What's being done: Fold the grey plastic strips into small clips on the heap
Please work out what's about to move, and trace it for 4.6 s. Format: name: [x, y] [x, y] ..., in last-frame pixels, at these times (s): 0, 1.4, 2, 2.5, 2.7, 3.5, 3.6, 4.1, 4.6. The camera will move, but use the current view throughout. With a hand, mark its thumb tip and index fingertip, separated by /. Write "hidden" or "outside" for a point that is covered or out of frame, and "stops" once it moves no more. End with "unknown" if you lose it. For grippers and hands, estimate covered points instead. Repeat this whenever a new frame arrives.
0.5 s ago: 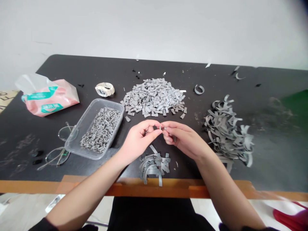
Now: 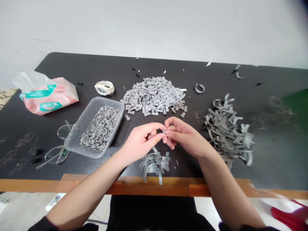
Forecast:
grey plastic strip: [164, 132] [165, 127] [161, 130] [161, 132] [163, 131] [158, 130] [158, 132] [161, 127] [161, 124]
left hand: [163, 134]/[166, 132] [162, 126]/[162, 126] [167, 133]/[167, 130] [167, 135]/[167, 133] [167, 131]/[167, 130] [165, 134]/[165, 133] [164, 136]/[165, 135] [166, 133]/[164, 133] [163, 126]/[161, 125]
right hand: [163, 131]/[167, 129] [166, 130]/[164, 124] [164, 136]/[167, 132] [163, 135]/[169, 131] [164, 135]/[167, 132] [163, 132]/[161, 134] [163, 133]/[162, 134] [163, 132]/[160, 127] [166, 128]/[166, 126]

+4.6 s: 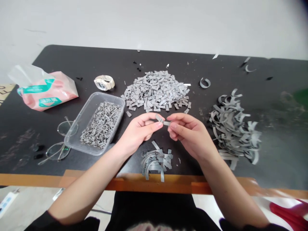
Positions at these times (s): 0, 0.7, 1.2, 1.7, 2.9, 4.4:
grey plastic strip: [163, 121] [165, 123] [164, 122] [166, 125] [165, 128] [165, 122]
left hand: [165, 123]/[163, 123] [171, 127]/[166, 129] [168, 125]/[167, 130] [162, 128]/[167, 120] [165, 132]/[167, 131] [162, 125]/[168, 118]
right hand: [169, 125]/[169, 123] [163, 131]/[167, 124] [166, 126]/[163, 123] [167, 126]/[169, 119] [163, 123]/[165, 127] [165, 125]/[163, 126]

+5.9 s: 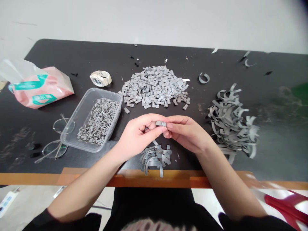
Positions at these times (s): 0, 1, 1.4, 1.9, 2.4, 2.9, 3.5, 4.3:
grey plastic strip: [162, 124] [166, 130] [164, 125] [163, 116] hidden hidden hidden hidden
grey plastic strip: [155, 143] [155, 143] [155, 143] [155, 143] [154, 140] [162, 127] [166, 124] hidden
left hand: [167, 128]/[168, 124] [167, 134]/[168, 126] [162, 129]/[159, 130] [155, 116]/[151, 122] [149, 115]/[152, 109] [154, 117]/[163, 116] [167, 127]/[164, 123] [169, 130]/[163, 134]
right hand: [166, 127]/[161, 123] [166, 134]/[169, 129] [163, 129]/[162, 123] [164, 121]/[164, 115] [152, 139]/[154, 141] [158, 128]/[150, 127] [163, 119]/[167, 127] [158, 124]/[169, 132]

